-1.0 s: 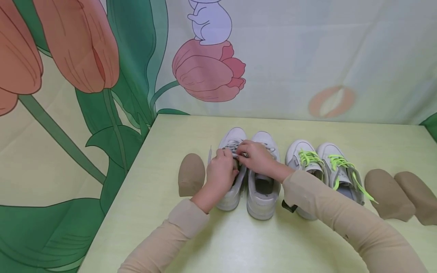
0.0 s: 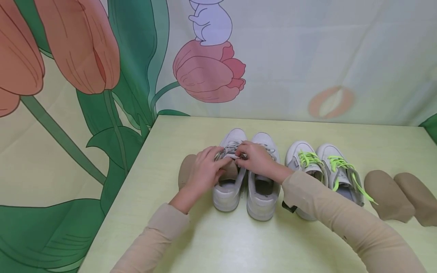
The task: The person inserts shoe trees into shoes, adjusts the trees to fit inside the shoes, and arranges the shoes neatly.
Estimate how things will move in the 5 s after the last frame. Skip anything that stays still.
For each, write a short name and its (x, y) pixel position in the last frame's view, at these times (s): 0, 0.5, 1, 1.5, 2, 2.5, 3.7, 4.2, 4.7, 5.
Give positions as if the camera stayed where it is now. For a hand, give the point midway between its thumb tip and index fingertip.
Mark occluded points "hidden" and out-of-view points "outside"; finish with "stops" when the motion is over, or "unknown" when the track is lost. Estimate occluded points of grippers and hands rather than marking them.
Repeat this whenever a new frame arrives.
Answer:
left hand: (222, 162) (222, 161) (223, 159) (224, 155) (224, 157) (220, 156) stops

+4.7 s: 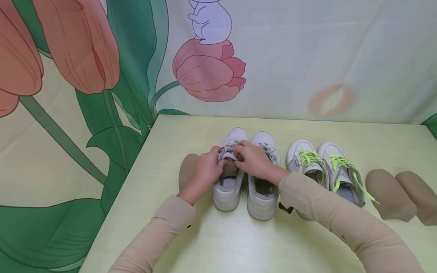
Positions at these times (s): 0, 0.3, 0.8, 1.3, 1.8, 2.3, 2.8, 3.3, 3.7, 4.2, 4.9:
brown shoe tree: (188, 171) (188, 171) (188, 171) (188, 171) (188, 171) (188, 171) (188, 171) (198, 175) stops
left hand: (219, 153) (218, 154) (215, 157) (201, 156) (196, 158) (194, 161) unknown
right hand: (228, 157) (228, 158) (230, 158) (238, 152) (243, 156) (248, 162) (249, 161) (250, 158) stops

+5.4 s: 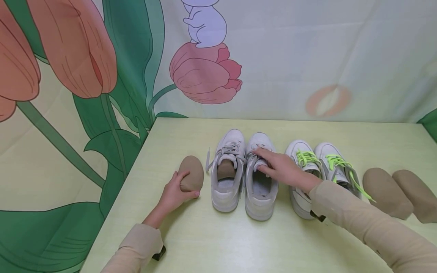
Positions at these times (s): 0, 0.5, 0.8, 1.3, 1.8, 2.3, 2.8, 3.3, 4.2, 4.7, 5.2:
brown shoe tree: (191, 174) (191, 175) (192, 175) (191, 174) (189, 171) (188, 166) (193, 163) (204, 165) (220, 175) (230, 183) (241, 187)
left hand: (192, 176) (192, 176) (192, 176) (191, 175) (189, 172) (188, 168) (192, 166) (201, 168) (215, 178) (223, 184) (231, 189)
right hand: (247, 156) (253, 162) (253, 163) (255, 168) (252, 166) (252, 164) (252, 162) (252, 160) stops

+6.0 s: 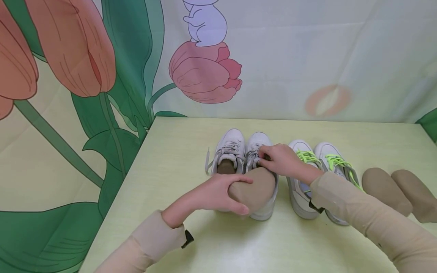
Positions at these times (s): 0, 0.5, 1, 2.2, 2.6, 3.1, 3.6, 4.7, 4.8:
brown shoe tree: (253, 190) (257, 190) (259, 190) (256, 193) (255, 193) (260, 195) (263, 194) stops
left hand: (242, 189) (248, 188) (250, 188) (248, 192) (247, 192) (251, 194) (255, 192) stops
right hand: (251, 158) (251, 158) (254, 161) (255, 163) (255, 159) (253, 160) (252, 158) (257, 161) (260, 162)

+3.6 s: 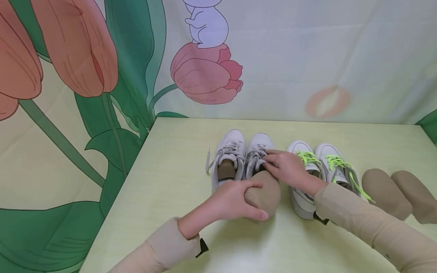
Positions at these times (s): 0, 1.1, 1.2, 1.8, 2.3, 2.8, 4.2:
right hand: (253, 158) (258, 161) (260, 162) (261, 163) (261, 161) (254, 155) (259, 162)

